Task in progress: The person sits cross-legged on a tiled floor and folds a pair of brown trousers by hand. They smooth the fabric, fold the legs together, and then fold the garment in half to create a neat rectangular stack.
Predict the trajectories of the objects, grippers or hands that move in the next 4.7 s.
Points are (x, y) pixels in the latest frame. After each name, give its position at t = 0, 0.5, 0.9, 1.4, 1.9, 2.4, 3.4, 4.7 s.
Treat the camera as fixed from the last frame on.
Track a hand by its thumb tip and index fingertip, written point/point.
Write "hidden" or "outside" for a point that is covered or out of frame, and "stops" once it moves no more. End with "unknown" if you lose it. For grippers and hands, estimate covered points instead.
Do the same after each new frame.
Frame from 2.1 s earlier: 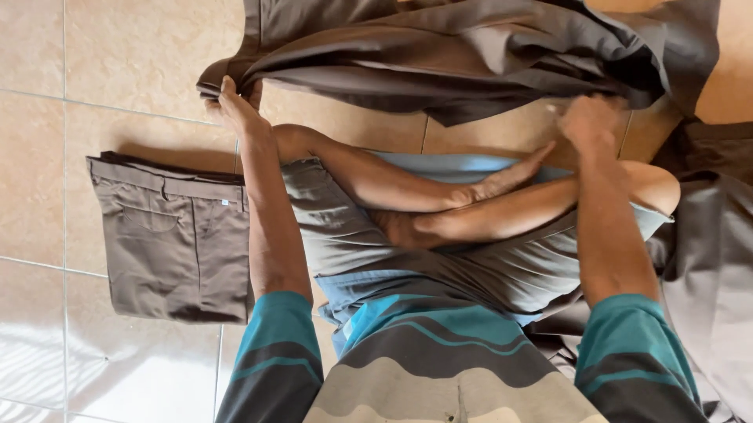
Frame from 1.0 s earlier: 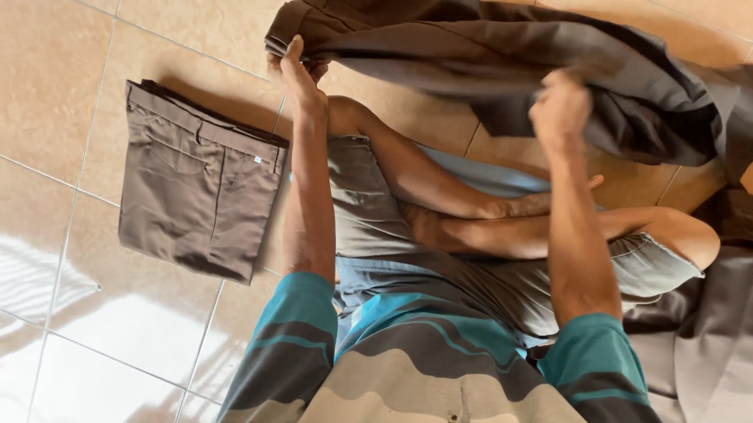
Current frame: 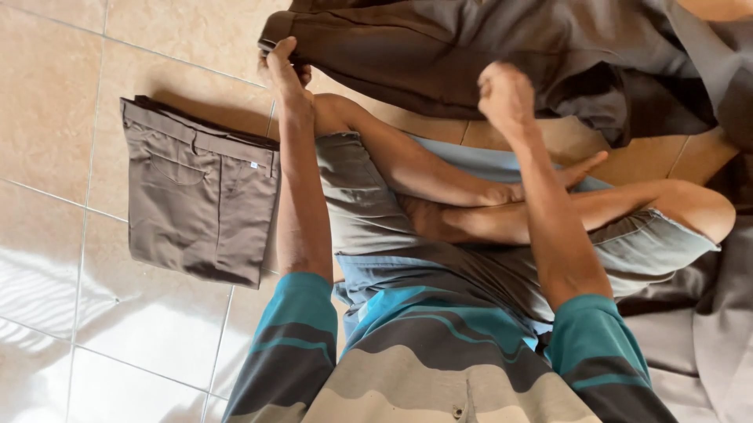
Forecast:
brown trousers: (506, 47) (492, 54) (507, 58) (502, 66) (502, 68) (497, 56) (522, 47) (433, 59)
left hand: (292, 41)/(285, 45) (304, 39)/(295, 49) (284, 40)/(282, 47) (283, 42)/(278, 55) (284, 46)/(279, 54) (281, 45)/(275, 51) (506, 94)/(501, 44) (338, 8)/outside
right hand: (491, 89)/(482, 83) (379, 84)/(357, 73) (439, 80)/(435, 74) (541, 64)/(540, 54) (544, 108)/(527, 94) (556, 85)/(560, 85) (565, 80)/(552, 82) (476, 124)/(495, 96)

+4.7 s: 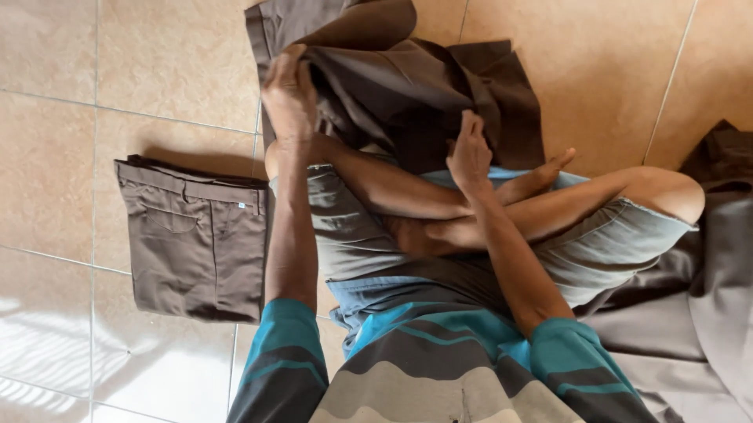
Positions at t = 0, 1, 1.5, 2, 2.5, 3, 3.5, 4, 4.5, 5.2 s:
brown trousers: (394, 88) (396, 93) (397, 95) (397, 100) (401, 101) (409, 100) (409, 89) (409, 66) (431, 62) (404, 64)
left hand: (296, 59)/(304, 50) (274, 83)/(279, 71) (268, 83)/(277, 72) (262, 86)/(267, 76) (263, 86)/(266, 77) (263, 85)/(267, 75) (262, 81)/(267, 73) (303, 59)/(305, 50) (274, 101)/(276, 90) (369, 129)/(366, 111)
right hand: (449, 140)/(462, 112) (419, 122)/(417, 94) (476, 104)/(470, 94) (467, 169)/(469, 146) (502, 140)/(497, 126) (418, 159)/(431, 126) (486, 133)/(484, 124) (592, 64)/(576, 48) (511, 158)/(516, 126) (541, 105)/(573, 95)

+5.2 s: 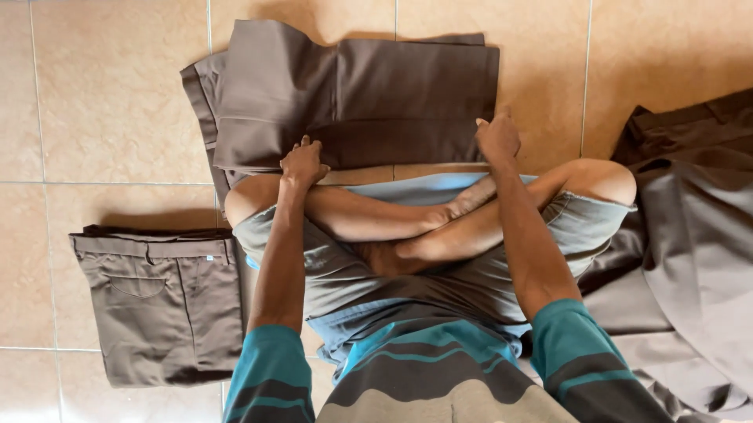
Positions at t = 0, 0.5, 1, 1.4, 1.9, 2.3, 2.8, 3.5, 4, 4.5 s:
brown trousers: (347, 103) (345, 103) (343, 103) (340, 110) (331, 98) (329, 98) (333, 99) (333, 95) (340, 111) (337, 108)
left hand: (325, 168)/(320, 151) (283, 102)/(278, 104) (265, 108)/(265, 113) (308, 115)/(276, 90) (325, 134)/(302, 98) (349, 169)/(337, 136) (352, 171)/(342, 142) (348, 158)/(351, 154) (347, 159)/(351, 157) (348, 164)/(353, 161)
right hand: (479, 121)/(505, 108) (491, 110)/(496, 110) (474, 109)/(484, 113) (484, 113)/(490, 115) (479, 115)/(483, 120) (478, 116)/(480, 121) (483, 122)/(492, 120) (487, 123)/(504, 120) (484, 124)/(492, 122) (464, 132)/(480, 112)

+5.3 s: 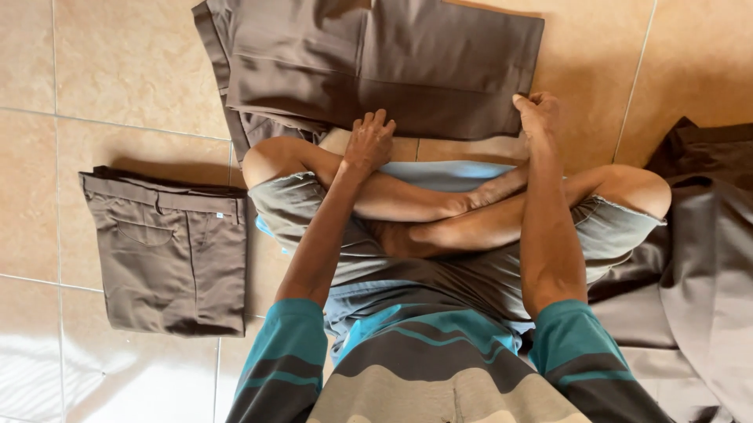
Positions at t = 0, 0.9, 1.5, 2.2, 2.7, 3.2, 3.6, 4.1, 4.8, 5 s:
brown trousers: (371, 71) (338, 69) (398, 66) (375, 61) (360, 73) (407, 73) (384, 63) stops
left hand: (387, 139)/(391, 127) (407, 144)/(404, 130) (382, 116)/(376, 106) (371, 90)/(377, 93) (364, 110)/(356, 100) (379, 102)/(369, 92) (357, 112)/(334, 73) (424, 101)/(405, 87) (393, 94)/(384, 91) (392, 93)/(383, 91)
right hand: (514, 97)/(527, 98) (451, 86)/(458, 87) (491, 99)/(511, 92) (438, 86)/(429, 71) (494, 98)/(510, 98) (581, 102)/(593, 103) (548, 108)/(558, 105) (545, 95)/(563, 101) (543, 79)/(552, 81) (543, 88)/(553, 90)

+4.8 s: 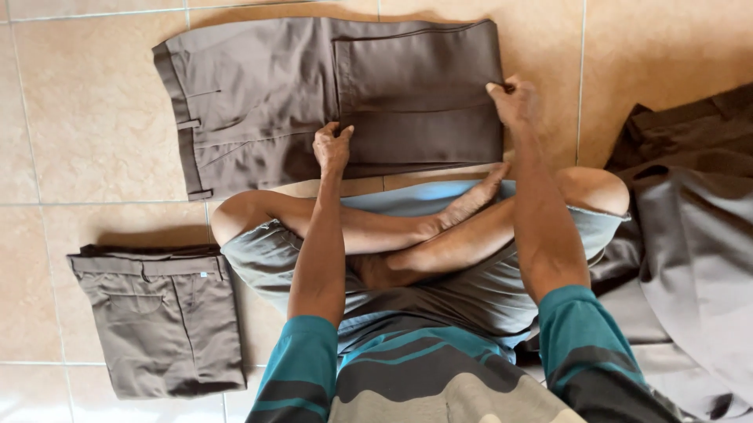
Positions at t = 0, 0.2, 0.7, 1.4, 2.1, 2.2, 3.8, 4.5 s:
brown trousers: (335, 103) (334, 103) (337, 102) (343, 103) (338, 106) (337, 107) (347, 96) (375, 101)
left hand: (349, 127)/(341, 125) (348, 127)/(340, 126) (351, 133)/(345, 131) (351, 133)/(343, 126) (345, 136)/(338, 132) (345, 137)/(336, 128) (382, 158)/(378, 156) (324, 137)/(307, 132)
right hand: (490, 89)/(500, 89) (495, 96)/(505, 96) (489, 108)/(506, 104) (488, 81)/(514, 56) (495, 114)/(506, 117) (494, 114)/(506, 115) (427, 107)/(438, 106) (446, 123)/(447, 97)

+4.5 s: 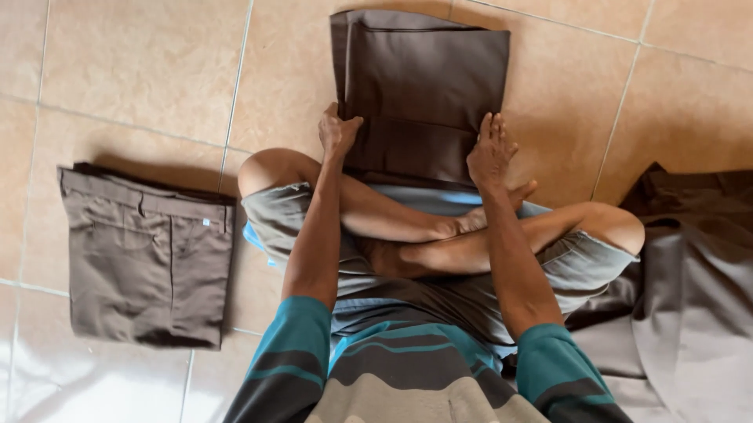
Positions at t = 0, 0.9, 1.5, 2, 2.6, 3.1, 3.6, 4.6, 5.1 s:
brown trousers: (421, 99) (426, 81) (435, 83) (453, 85) (444, 89) (463, 94) (463, 89) (462, 99) (464, 95)
left hand: (363, 120)/(345, 110) (422, 188)/(426, 164) (390, 139)/(371, 136) (367, 105)/(350, 96) (360, 124)/(347, 118) (431, 175)/(424, 181) (363, 69)/(361, 72) (353, 72)/(349, 70) (410, 147)/(392, 139)
right hand: (481, 138)/(489, 113) (470, 157)/(458, 163) (448, 158)/(454, 159) (497, 141)/(506, 146) (498, 142)/(509, 141) (480, 146)/(490, 136) (454, 174)/(485, 136) (432, 204)/(442, 186) (440, 191)/(444, 186)

